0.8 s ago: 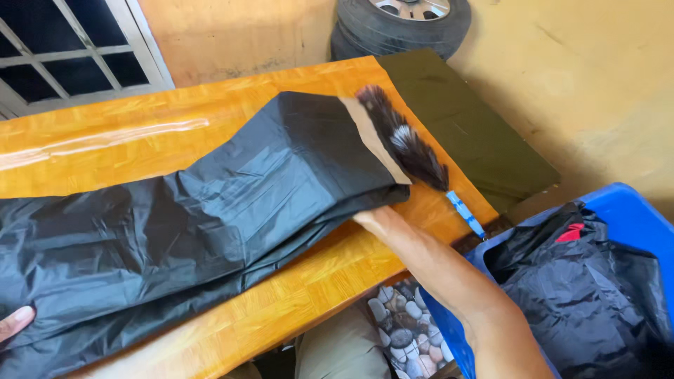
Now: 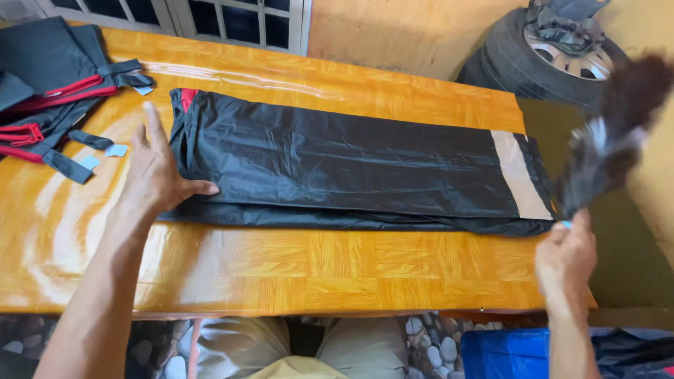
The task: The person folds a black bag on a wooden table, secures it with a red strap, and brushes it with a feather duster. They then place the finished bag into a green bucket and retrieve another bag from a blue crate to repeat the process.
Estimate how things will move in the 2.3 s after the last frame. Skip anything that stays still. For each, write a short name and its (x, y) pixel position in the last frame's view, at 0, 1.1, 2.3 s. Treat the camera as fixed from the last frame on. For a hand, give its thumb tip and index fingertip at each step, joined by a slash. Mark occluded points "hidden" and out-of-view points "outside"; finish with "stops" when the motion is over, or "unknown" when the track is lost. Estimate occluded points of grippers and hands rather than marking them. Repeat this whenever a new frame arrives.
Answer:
black bag with beige stripe: (353, 163) (324, 167) (324, 167)
feather duster: (600, 153) (535, 156) (544, 185)
left hand: (224, 191)/(158, 113) (296, 195)/(273, 154) (270, 201)/(240, 168)
right hand: (562, 236)/(570, 223) (529, 231)/(538, 209) (553, 253)/(556, 227)

